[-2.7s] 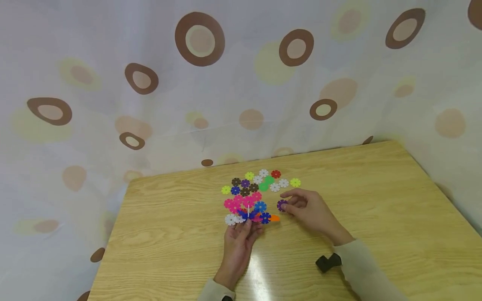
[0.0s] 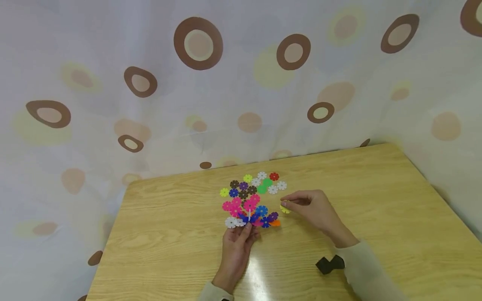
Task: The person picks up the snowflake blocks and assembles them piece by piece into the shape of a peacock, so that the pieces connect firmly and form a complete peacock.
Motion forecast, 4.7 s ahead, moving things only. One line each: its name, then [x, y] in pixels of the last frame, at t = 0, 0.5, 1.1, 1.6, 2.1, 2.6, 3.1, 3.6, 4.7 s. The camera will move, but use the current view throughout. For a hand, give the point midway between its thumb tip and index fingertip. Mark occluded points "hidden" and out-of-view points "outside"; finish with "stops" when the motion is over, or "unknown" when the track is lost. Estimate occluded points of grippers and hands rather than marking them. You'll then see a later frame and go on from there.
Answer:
purple snowflake block: [273, 216] [273, 220] hidden hidden [274, 217] [276, 220] [277, 221] [276, 224] [276, 226]
yellow snowflake block: [285, 208] [275, 210] [273, 212] [271, 214] [273, 212] [275, 215] [275, 216] [274, 218] [274, 220]
white snowflake block: [282, 186] [282, 186] [282, 186] [282, 186] [282, 186] [282, 187] [281, 199] [276, 206] [274, 211]
right hand: [286, 200] [281, 204] [281, 206] [279, 208] [283, 199] [285, 185] [285, 195] [283, 206] [282, 211]

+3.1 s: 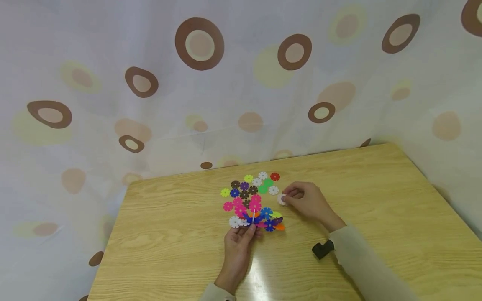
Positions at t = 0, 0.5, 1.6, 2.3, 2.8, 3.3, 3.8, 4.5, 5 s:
white snowflake block: [282, 199] [277, 206] [275, 212] [276, 211] [276, 210] [276, 209] [276, 210] [275, 213] [274, 213]
white snowflake block: [273, 190] [273, 190] [273, 190] [273, 190] [273, 193] [281, 198] [276, 200] [274, 206] [272, 208]
right hand: [286, 195] [284, 206] [283, 211] [281, 207] [279, 198] [283, 198] [282, 199] [277, 204] [277, 206]

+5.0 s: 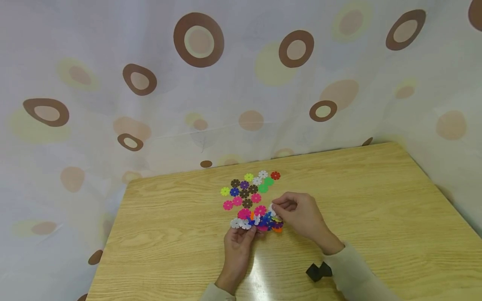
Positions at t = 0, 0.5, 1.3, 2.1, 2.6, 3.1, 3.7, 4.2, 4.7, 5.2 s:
purple snowflake block: [278, 224] [277, 222] [279, 228] [279, 230] [281, 229] [281, 231] [283, 238] [285, 242] stops
yellow snowflake block: [278, 219] [276, 216] [278, 222] [279, 223] [279, 223] [279, 225] [282, 231] [285, 235] stops
white snowflake block: [274, 213] [276, 210] [278, 216] [279, 215] [280, 216] [280, 218] [284, 224] [286, 227] stops
white snowflake block: [272, 208] [270, 205] [273, 209] [274, 210] [275, 210] [275, 213] [281, 216] [282, 220] stops
green snowflake block: [263, 188] [263, 188] [265, 196] [276, 210] [279, 204] [273, 204] [275, 207] [276, 211] stops
green snowflake block: [269, 181] [269, 181] [269, 187] [272, 192] stops
right hand: [277, 206] [280, 196] [273, 196] [281, 212] [285, 204] [281, 202] [281, 205] [281, 209] stops

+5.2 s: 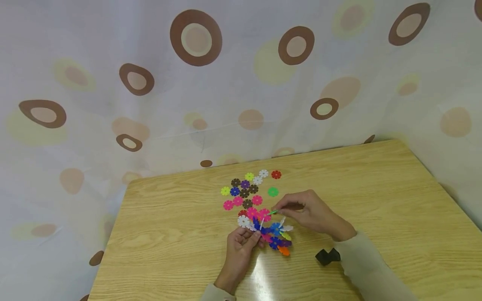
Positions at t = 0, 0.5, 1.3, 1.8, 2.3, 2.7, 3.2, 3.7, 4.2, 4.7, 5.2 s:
purple snowflake block: [286, 243] [285, 240] [285, 231] stops
yellow snowflake block: [286, 237] [285, 232] [284, 224] stops
white snowflake block: [288, 228] [287, 225] [285, 217] [285, 217] [285, 217] [286, 218] hidden hidden hidden [284, 216] [283, 216]
white snowflake block: [283, 221] [282, 220] [281, 212] [281, 213] [281, 213] [282, 215] hidden hidden hidden [280, 211] [279, 211]
green snowflake block: [273, 191] [273, 191] [273, 193] [277, 193] [282, 193] [275, 201] [273, 205] [272, 206] [271, 206] [270, 201] [270, 202]
right hand: [281, 210] [282, 209] [277, 195] [284, 204] [287, 189] [280, 195] [277, 201] [277, 202] [275, 203] [281, 177] [278, 181]

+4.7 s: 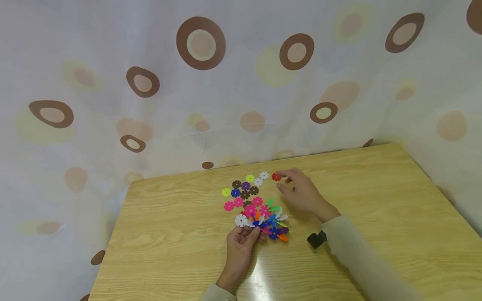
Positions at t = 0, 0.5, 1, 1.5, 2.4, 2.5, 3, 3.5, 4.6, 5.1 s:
red snowflake block: [276, 176] [277, 184] [285, 194] [270, 192] [264, 202] [264, 202] [263, 203] [260, 201] [264, 202] [264, 201]
white snowflake block: [264, 176] [264, 176] [264, 176] [264, 176] [264, 176] [264, 176] [264, 176] [264, 176] [274, 188] [279, 193]
right hand: [281, 178] [278, 183] [284, 194] [277, 189] [267, 202] [267, 202] [267, 203] [267, 187] [274, 187] [281, 193]

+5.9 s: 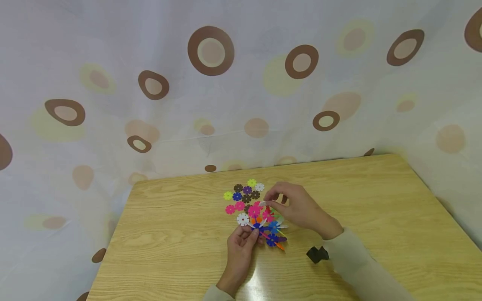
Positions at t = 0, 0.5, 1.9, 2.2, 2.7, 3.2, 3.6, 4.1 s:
purple snowflake block: [282, 239] [283, 240] [284, 242] [284, 242] [282, 244] [281, 251] stops
yellow snowflake block: [282, 233] [283, 234] [284, 237] [284, 238] [283, 239] [283, 246] stops
white snowflake block: [284, 227] hidden hidden hidden [286, 231] [287, 240] stops
green snowflake block: hidden hidden [280, 210] [281, 210] [283, 215] [284, 220] stops
red snowflake block: [267, 208] hidden [272, 207] [273, 207] [273, 212] [279, 215] stops

